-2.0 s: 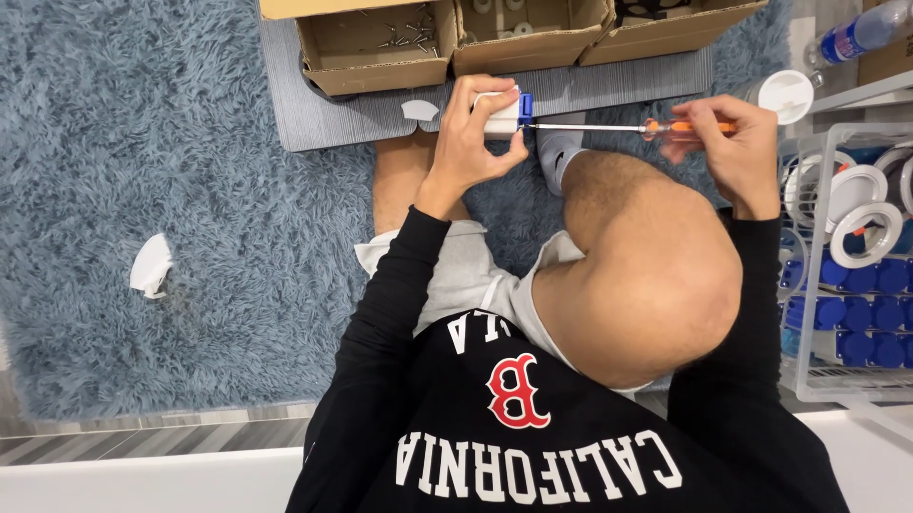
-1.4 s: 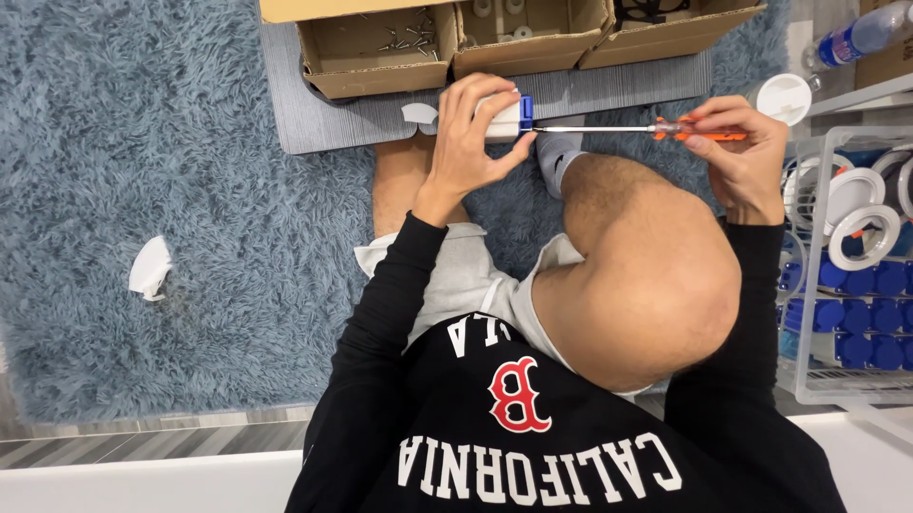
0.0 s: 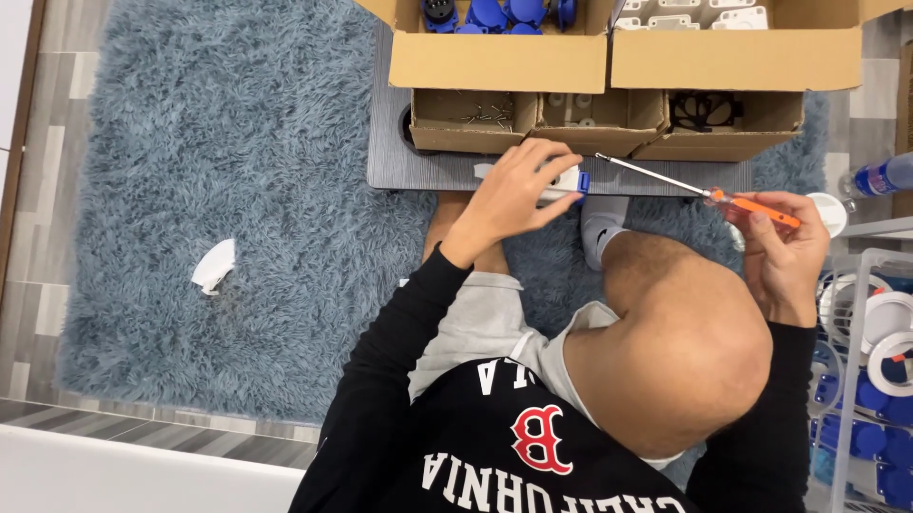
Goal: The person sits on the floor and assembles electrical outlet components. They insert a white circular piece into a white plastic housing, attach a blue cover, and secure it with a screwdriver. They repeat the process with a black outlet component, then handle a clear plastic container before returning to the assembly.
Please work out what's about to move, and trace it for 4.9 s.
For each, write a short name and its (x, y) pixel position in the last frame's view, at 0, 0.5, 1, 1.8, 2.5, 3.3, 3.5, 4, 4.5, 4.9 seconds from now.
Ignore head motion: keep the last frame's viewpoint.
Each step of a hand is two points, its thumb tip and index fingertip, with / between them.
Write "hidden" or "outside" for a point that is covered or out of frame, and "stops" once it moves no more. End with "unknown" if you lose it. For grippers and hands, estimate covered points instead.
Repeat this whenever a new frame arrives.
orange-handled screwdriver: (708, 194) (712, 193) (707, 212) (690, 216) (681, 217) (680, 215) (678, 215) (676, 212) (676, 216) (674, 220)
left hand: (573, 191)/(575, 159) (572, 201)/(571, 155) (563, 206)/(579, 180) (578, 211)/(579, 175) (580, 206)/(580, 182) (570, 197)/(579, 179) stops
right hand: (755, 216)/(767, 200) (772, 205)/(780, 197) (772, 218)/(777, 212) (750, 216)/(755, 211) (726, 232)/(735, 217) (720, 232)/(730, 216) (727, 213)/(713, 212) (712, 234)/(726, 207) (718, 228)/(729, 213) (719, 217)/(713, 210)

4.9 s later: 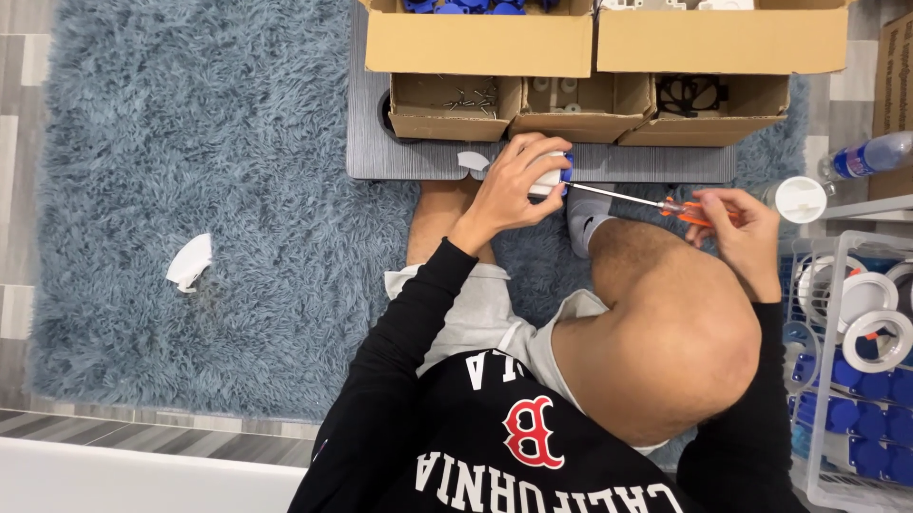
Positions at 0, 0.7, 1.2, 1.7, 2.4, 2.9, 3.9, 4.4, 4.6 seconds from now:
right hand: (706, 202)/(701, 194) (706, 214)/(717, 198) (707, 204)/(709, 194) (710, 192)/(702, 196) (704, 215)/(720, 190) (707, 207)/(717, 196) (712, 222)/(728, 221) (717, 205)/(723, 202) (716, 216)/(728, 204)

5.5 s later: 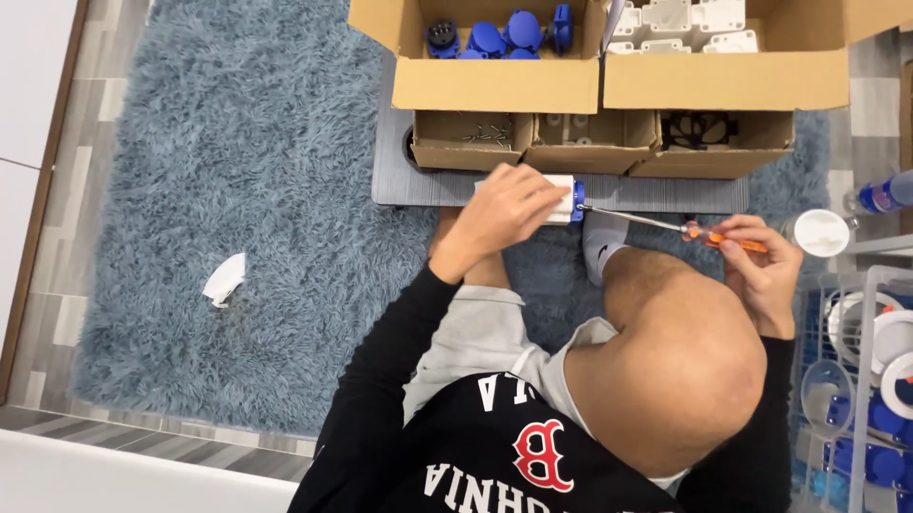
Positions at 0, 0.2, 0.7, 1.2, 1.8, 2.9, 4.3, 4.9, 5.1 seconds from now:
orange-handled screwdriver: (682, 229) (686, 228) (691, 217) (702, 214) (697, 228) (682, 227) (676, 208) (677, 201) (677, 196)
white plastic outlet housing: (553, 198) (549, 197) (549, 197) (552, 196) (555, 194) (552, 185) (552, 178) stops
blue-covered black socket insert: (578, 200) (574, 199) (574, 199) (574, 197) (577, 197) (578, 190) (579, 178) stops
left hand: (552, 202)/(566, 186) (511, 150)/(524, 132) (542, 185)/(551, 165) (561, 218)/(558, 161) (550, 207)/(571, 188) (570, 208)/(579, 191) (563, 196)/(578, 180) stops
right hand: (724, 248)/(732, 240) (730, 249)/(737, 240) (729, 247)/(740, 229) (755, 234)/(773, 223) (755, 237)/(773, 228) (735, 229)/(735, 226) (722, 208)/(713, 207) (723, 202)/(718, 196) (719, 215)/(722, 193)

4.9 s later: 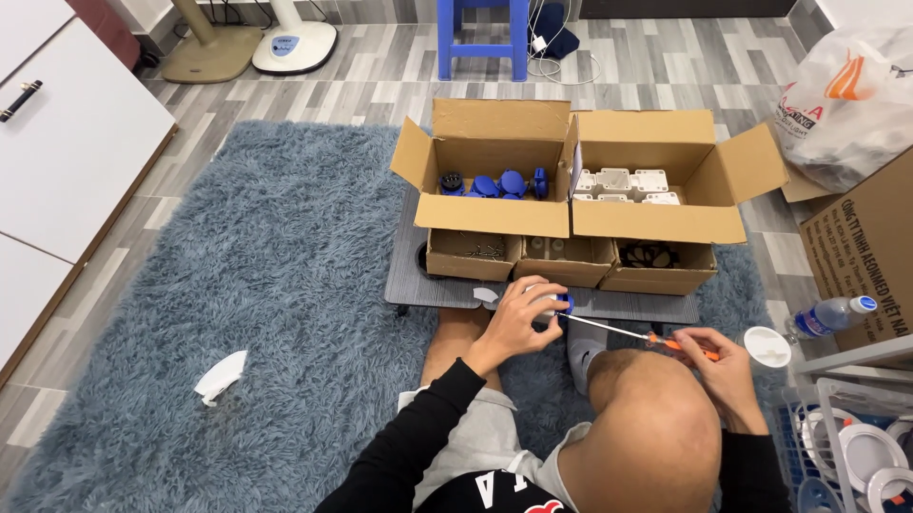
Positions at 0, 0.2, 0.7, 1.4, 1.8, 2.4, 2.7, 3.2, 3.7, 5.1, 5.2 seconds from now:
orange-handled screwdriver: (646, 338) (646, 334) (646, 338) (643, 342) (642, 344) (643, 352) (648, 355) (659, 362) stops
white plastic outlet housing: (544, 304) (543, 303) (541, 305) (542, 305) (540, 308) (542, 314) (541, 317) (545, 313) (544, 313) (542, 322) (541, 321)
blue-covered black socket insert: (566, 304) (566, 303) (563, 305) (564, 306) (562, 308) (562, 315) (562, 316) (563, 314) (565, 316) (560, 325) (561, 326)
left hand: (553, 320)/(564, 307) (552, 318)/(563, 306) (552, 320)/(562, 308) (552, 321)/(563, 309) (552, 323)/(562, 312) (553, 329)/(562, 320) (555, 329)/(562, 321) (560, 328)/(562, 319) (535, 298)/(541, 294) (552, 341)/(557, 322) (552, 341)/(558, 326)
right hand: (683, 340)/(678, 336) (682, 350)/(681, 333) (680, 351)/(679, 335) (682, 346)/(673, 338) (675, 360)/(679, 342) (677, 356)/(670, 347) (682, 361)/(679, 355) (697, 377)/(698, 367) (707, 376)/(711, 370) (717, 372)/(717, 368) (715, 373)/(715, 368)

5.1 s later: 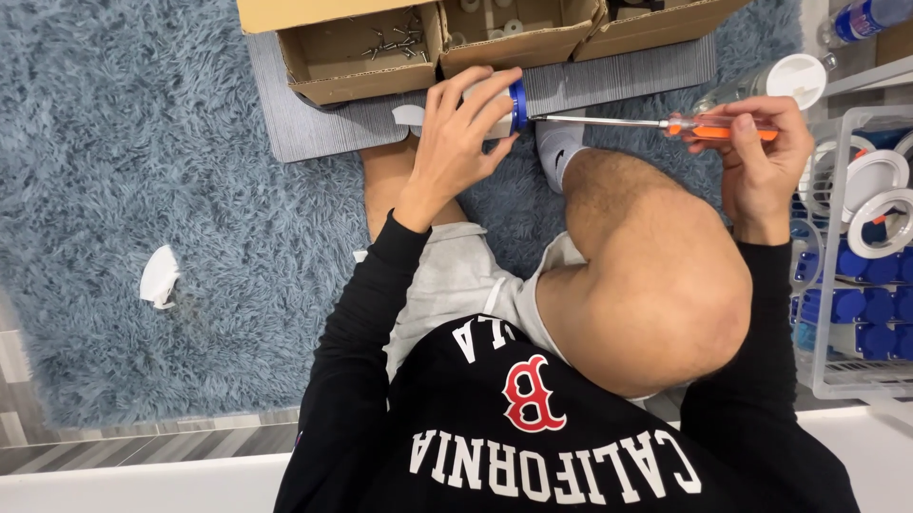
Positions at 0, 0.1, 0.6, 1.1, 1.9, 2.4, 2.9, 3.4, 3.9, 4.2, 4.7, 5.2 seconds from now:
orange-handled screwdriver: (665, 125) (662, 126) (648, 126) (639, 130) (634, 130) (633, 133) (634, 132) (636, 127) (635, 125) (633, 130) (646, 128) (658, 129)
right hand: (740, 118)/(740, 110) (736, 119)/(736, 111) (715, 120)/(717, 111) (693, 117)/(687, 126) (685, 123)/(691, 116) (685, 116)/(679, 122) (686, 121)/(677, 120) (685, 130)/(686, 110) (680, 138)/(693, 115) (688, 111)/(682, 118) (698, 131)/(706, 123) (716, 140)/(720, 135)

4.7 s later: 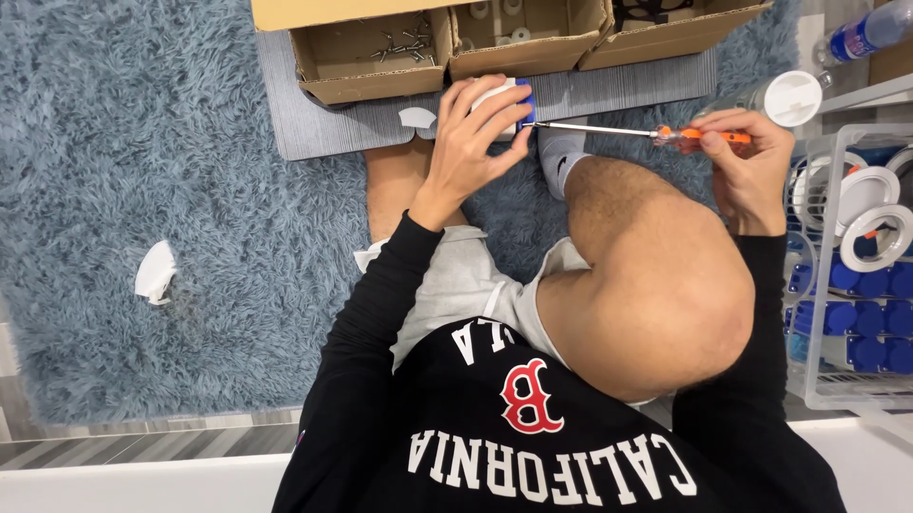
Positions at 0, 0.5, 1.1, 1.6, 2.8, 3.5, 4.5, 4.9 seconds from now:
orange-handled screwdriver: (652, 134) (664, 136) (615, 148) hidden hidden hidden hidden hidden
white plastic outlet housing: (495, 108) (500, 100) (492, 109) (514, 103) (494, 99) stops
blue-covered black socket insert: (525, 104) (533, 102) (526, 106) (536, 99) (598, 123) (586, 126) (511, 144) (515, 202)
left hand: (526, 124)/(530, 109) (517, 122)/(530, 109) (460, 94)/(468, 70) (520, 125)/(544, 91) (596, 171)/(597, 86) (585, 174)/(574, 94) (509, 182)/(497, 114) (511, 225)/(524, 179)
right hand: (703, 138)/(712, 130) (721, 147)/(725, 143) (701, 170)/(704, 165) (672, 171)/(677, 163) (624, 110)/(613, 85) (617, 112)/(615, 99) (904, 34)/outside (721, 123)/(823, 87)

